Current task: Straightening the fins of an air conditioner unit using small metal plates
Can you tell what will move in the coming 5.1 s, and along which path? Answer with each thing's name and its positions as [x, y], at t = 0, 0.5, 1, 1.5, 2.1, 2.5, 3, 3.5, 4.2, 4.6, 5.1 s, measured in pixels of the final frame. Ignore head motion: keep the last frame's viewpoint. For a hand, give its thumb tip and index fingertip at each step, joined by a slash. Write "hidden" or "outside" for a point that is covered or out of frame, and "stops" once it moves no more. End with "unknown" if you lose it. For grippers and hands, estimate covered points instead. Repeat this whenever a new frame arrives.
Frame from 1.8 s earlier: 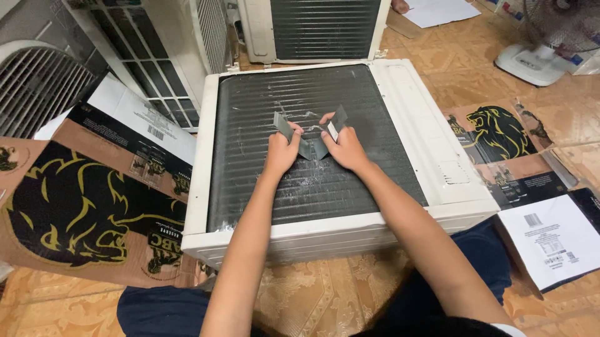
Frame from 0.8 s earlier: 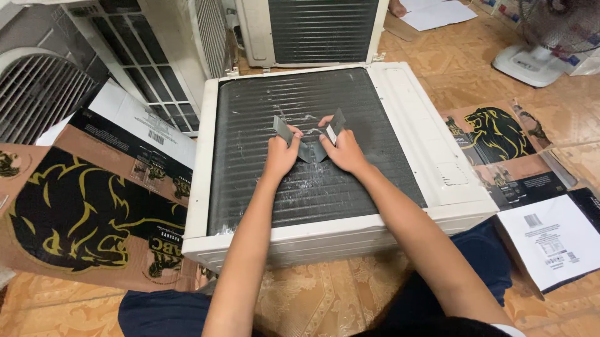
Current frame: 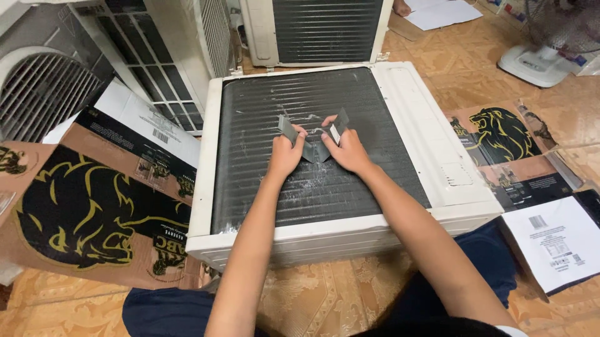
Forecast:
left hand: [302, 137]/[307, 137] [301, 136]/[305, 135] [300, 133]/[306, 134] [299, 134]/[305, 134] [297, 135]/[301, 135] [300, 132]/[304, 130] [302, 137]/[305, 135] [303, 123]/[307, 121] [302, 138]/[307, 136] stops
right hand: [326, 139]/[324, 129] [326, 142]/[324, 131] [326, 141]/[323, 132] [316, 140]/[330, 148] [315, 140]/[336, 155] [318, 140]/[336, 153] [315, 135]/[328, 148] [334, 123]/[331, 121] [330, 137]/[328, 133] [331, 139]/[328, 132] [325, 143]/[324, 132]

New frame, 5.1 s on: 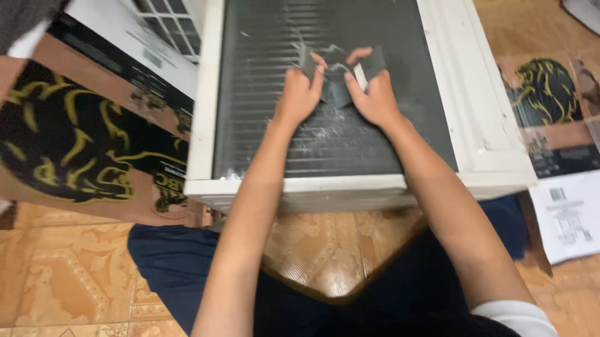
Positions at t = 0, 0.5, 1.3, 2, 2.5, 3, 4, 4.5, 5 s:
left hand: [319, 70]/[324, 67] [313, 70]/[319, 67] [321, 71]/[325, 66] [321, 72]/[327, 66] [323, 70]/[330, 66] [327, 69]/[332, 64] [329, 69]/[336, 70] stops
right hand: [350, 78]/[350, 63] [346, 79]/[345, 58] [355, 77]/[353, 63] [353, 78]/[351, 68] [358, 72]/[355, 63] [357, 77]/[355, 69] [359, 80]/[359, 72] [357, 85]/[361, 78] [356, 84]/[361, 80]

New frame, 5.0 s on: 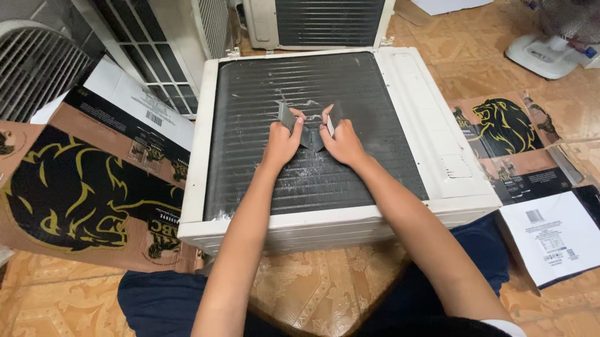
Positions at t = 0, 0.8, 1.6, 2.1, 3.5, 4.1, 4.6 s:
left hand: [299, 121]/[305, 121] [299, 121]/[305, 120] [299, 122]/[304, 122] [298, 122]/[305, 122] [302, 127]/[307, 124] [299, 130]/[307, 132] [298, 133]/[306, 136]

